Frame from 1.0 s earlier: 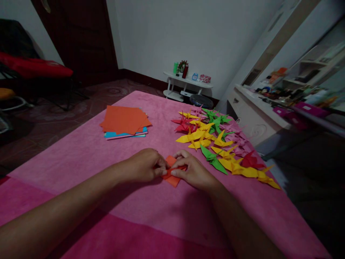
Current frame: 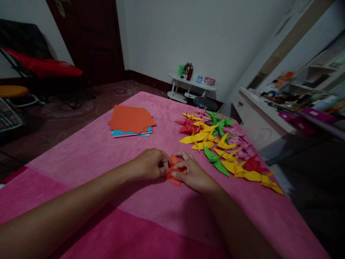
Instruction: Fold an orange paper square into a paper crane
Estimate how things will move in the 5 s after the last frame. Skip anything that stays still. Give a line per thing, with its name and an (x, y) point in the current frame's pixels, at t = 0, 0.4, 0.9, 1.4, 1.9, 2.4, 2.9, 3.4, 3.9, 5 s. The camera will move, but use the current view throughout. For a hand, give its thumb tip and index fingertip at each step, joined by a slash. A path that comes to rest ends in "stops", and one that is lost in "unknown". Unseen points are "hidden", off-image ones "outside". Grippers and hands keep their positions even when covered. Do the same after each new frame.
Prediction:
orange folded origami paper: (174, 170) (174, 170) (173, 170) (173, 170) (174, 170) (176, 171) (176, 171) (176, 171) (172, 171) (164, 165)
left hand: (164, 171)/(167, 175) (166, 172)/(165, 174) (168, 172)/(165, 174) (167, 173)/(168, 166) (167, 174)/(168, 165) (167, 175)/(163, 176) (169, 176)/(162, 177) (169, 176)/(164, 178) (169, 176)/(166, 179) (155, 167)/(156, 169)
right hand: (172, 174)/(171, 175) (174, 172)/(174, 176) (174, 173)/(175, 176) (174, 172)/(174, 175) (177, 175)/(177, 176) (188, 175)/(184, 173) (186, 173)/(185, 174) (184, 172)/(185, 173) (179, 176)/(172, 169) (162, 171)/(164, 174)

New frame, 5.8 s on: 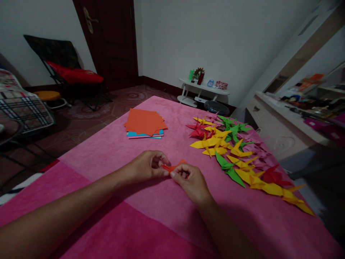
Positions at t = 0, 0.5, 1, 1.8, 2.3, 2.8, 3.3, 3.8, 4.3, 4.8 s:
orange folded origami paper: (175, 168) (174, 168) (174, 168) (179, 174) (180, 174) (183, 175) (182, 174) (183, 172) (184, 172) (181, 169)
left hand: (169, 175)/(168, 167) (171, 173)/(172, 168) (169, 173)/(172, 168) (164, 173)/(173, 177) (169, 176)/(175, 176) (177, 183)/(181, 182) (175, 182)/(179, 184) (171, 186)/(178, 187) (174, 177)/(182, 176) (176, 173)/(180, 170)
right hand: (172, 173)/(174, 177) (172, 174)/(173, 178) (172, 174)/(173, 178) (183, 180)/(183, 175) (187, 179)/(180, 180) (190, 181)/(186, 181) (192, 184)/(183, 182) (186, 186)/(184, 191) (189, 185)/(188, 176) (194, 171)/(187, 171)

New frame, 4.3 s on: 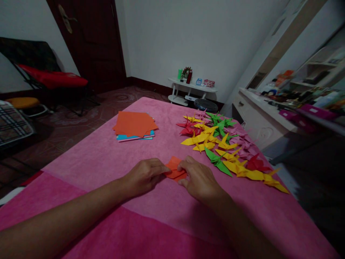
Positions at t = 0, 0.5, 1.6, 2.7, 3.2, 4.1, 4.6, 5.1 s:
orange folded origami paper: (175, 169) (173, 166) (175, 160) (171, 164) (170, 164) (169, 167) stops
left hand: (166, 175)/(173, 173) (168, 171)/(171, 167) (175, 163)/(176, 161) (168, 169)/(167, 168) (170, 170)/(163, 172) (164, 184)/(169, 180) (163, 184)/(167, 182) (164, 187)/(169, 186)
right hand: (181, 181)/(179, 172) (185, 167)/(178, 167) (181, 165)/(178, 164) (175, 169)/(178, 172) (174, 171)/(175, 173) (177, 178)/(173, 179) (180, 179)/(175, 180) (181, 181)/(175, 183)

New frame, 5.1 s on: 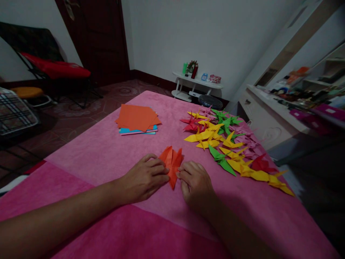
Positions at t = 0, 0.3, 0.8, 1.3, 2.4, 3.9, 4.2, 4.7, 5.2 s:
left hand: (166, 183)/(171, 182) (164, 185)/(171, 184) (161, 188)/(169, 188) (165, 190)/(171, 189) (175, 180)/(174, 173) (175, 181)/(175, 170) (175, 181)/(176, 170) (175, 182)/(177, 164) (172, 182)/(169, 144)
right hand: (183, 178)/(178, 180) (184, 180)/(177, 180) (183, 185)/(173, 182) (183, 192)/(174, 193) (178, 159)/(181, 165) (177, 153)/(177, 157) (177, 152)/(177, 157) (178, 148)/(178, 154) unknown

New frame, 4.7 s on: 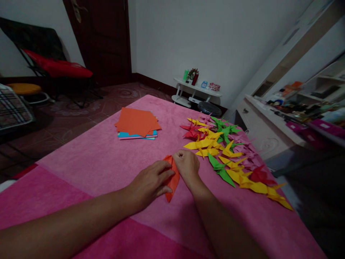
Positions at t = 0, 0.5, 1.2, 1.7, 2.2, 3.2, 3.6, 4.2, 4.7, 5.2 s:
orange folded origami paper: (173, 177) (173, 177) (169, 159) (166, 163) (163, 169) (162, 171) (161, 172) (160, 170) (161, 175) (158, 179)
left hand: (174, 193)/(176, 173) (171, 192)/(169, 151) (169, 151)/(167, 137) (168, 155)/(166, 145) (170, 167)/(169, 158) (168, 165)/(167, 161) (169, 163)/(168, 158) (165, 155)/(163, 146) (168, 155)/(167, 151) (168, 158)/(167, 161)

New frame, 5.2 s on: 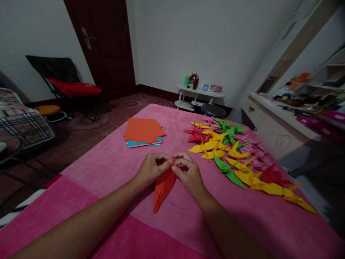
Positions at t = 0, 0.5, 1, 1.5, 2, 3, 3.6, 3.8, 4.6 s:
orange folded origami paper: (165, 183) (166, 184) (166, 184) (173, 180) (171, 184) (170, 184) (173, 185) (175, 183) (171, 166)
left hand: (173, 162)/(173, 165) (171, 160)/(171, 166) (173, 160)/(172, 167) (176, 168)/(174, 164) (175, 173)/(172, 173) (176, 170)/(169, 176) (179, 175)/(171, 177) (179, 172)/(168, 178) (168, 160)/(167, 157)
right hand: (174, 167)/(173, 170) (174, 165)/(174, 169) (175, 165)/(174, 169) (176, 164)/(178, 163) (173, 168)/(172, 165) (174, 168)/(174, 167) (178, 163)/(177, 169) (181, 157)/(181, 167) (173, 167)/(170, 166)

